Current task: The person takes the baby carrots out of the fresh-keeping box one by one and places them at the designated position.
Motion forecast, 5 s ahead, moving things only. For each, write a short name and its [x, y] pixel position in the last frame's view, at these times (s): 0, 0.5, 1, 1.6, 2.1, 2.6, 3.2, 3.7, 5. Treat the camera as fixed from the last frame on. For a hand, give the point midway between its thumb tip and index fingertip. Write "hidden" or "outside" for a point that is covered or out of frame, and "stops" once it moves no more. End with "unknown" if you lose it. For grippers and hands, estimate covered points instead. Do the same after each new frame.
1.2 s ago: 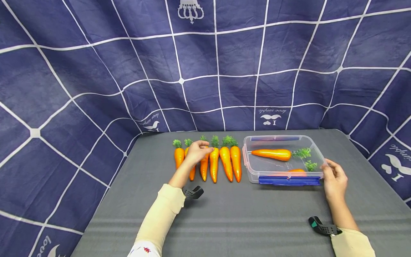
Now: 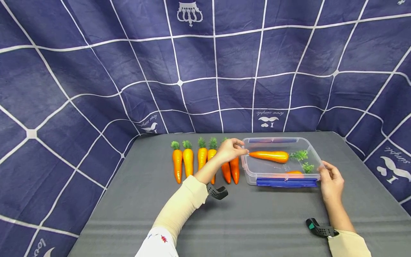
orange toy carrot with green top: [293, 173] [293, 173] [293, 173] [293, 173] [293, 173] [293, 173] [293, 173] [292, 173] [277, 148]
left hand: [246, 149] [257, 152] [272, 157] [282, 169] [280, 177] unknown

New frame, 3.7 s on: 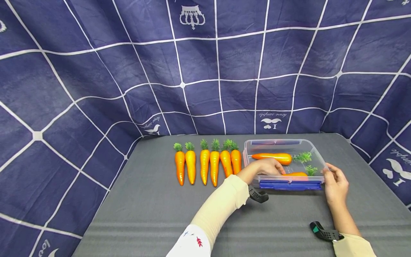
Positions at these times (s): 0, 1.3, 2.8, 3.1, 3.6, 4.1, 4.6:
orange toy carrot with green top: [295, 175] [280, 150] [264, 145] [261, 144] [253, 146] [246, 146] [238, 150]
left hand: [283, 179] [276, 156] [261, 151] [258, 151] [250, 153] [242, 153] [235, 156]

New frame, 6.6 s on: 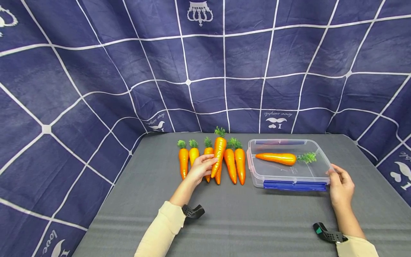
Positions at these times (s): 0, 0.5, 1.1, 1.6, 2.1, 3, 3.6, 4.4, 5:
orange toy carrot with green top: [218, 153] [212, 152] [203, 153] [194, 154] [185, 157] [175, 159] [174, 161] [179, 161] [179, 160]
left hand: [214, 159] [208, 158] [199, 158] [190, 159] [181, 162] [170, 165] [169, 166] [172, 166] [175, 159]

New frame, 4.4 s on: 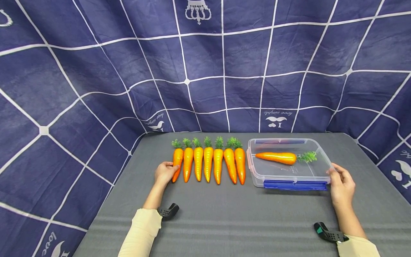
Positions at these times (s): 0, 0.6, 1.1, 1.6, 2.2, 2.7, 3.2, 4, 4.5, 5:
left hand: [172, 167] [174, 159] [190, 153] [204, 148] [225, 143] [245, 142] [258, 145] [277, 150] [280, 152] [276, 152]

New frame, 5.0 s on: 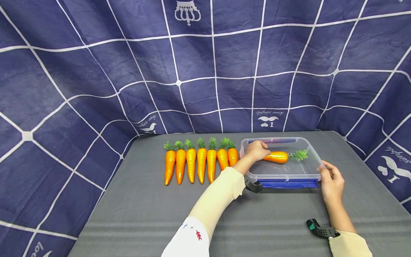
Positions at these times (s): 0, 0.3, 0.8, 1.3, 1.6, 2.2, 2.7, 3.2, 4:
orange toy carrot with green top: [274, 157] [273, 157] [273, 157] [273, 160] [273, 161] [278, 154] [278, 147] [274, 144] [265, 142]
left hand: [268, 151] [268, 151] [269, 154] [268, 161] [269, 165] [274, 159] [276, 154] [273, 150] [265, 147]

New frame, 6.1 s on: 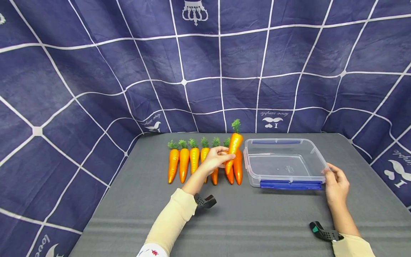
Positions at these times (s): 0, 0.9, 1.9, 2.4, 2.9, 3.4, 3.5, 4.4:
orange toy carrot with green top: [233, 149] [219, 155] [204, 161] [194, 164] [186, 164] [178, 163] [176, 163] [164, 163]
left hand: [231, 155] [217, 160] [201, 165] [190, 169] [182, 169] [174, 168] [172, 169] [159, 168]

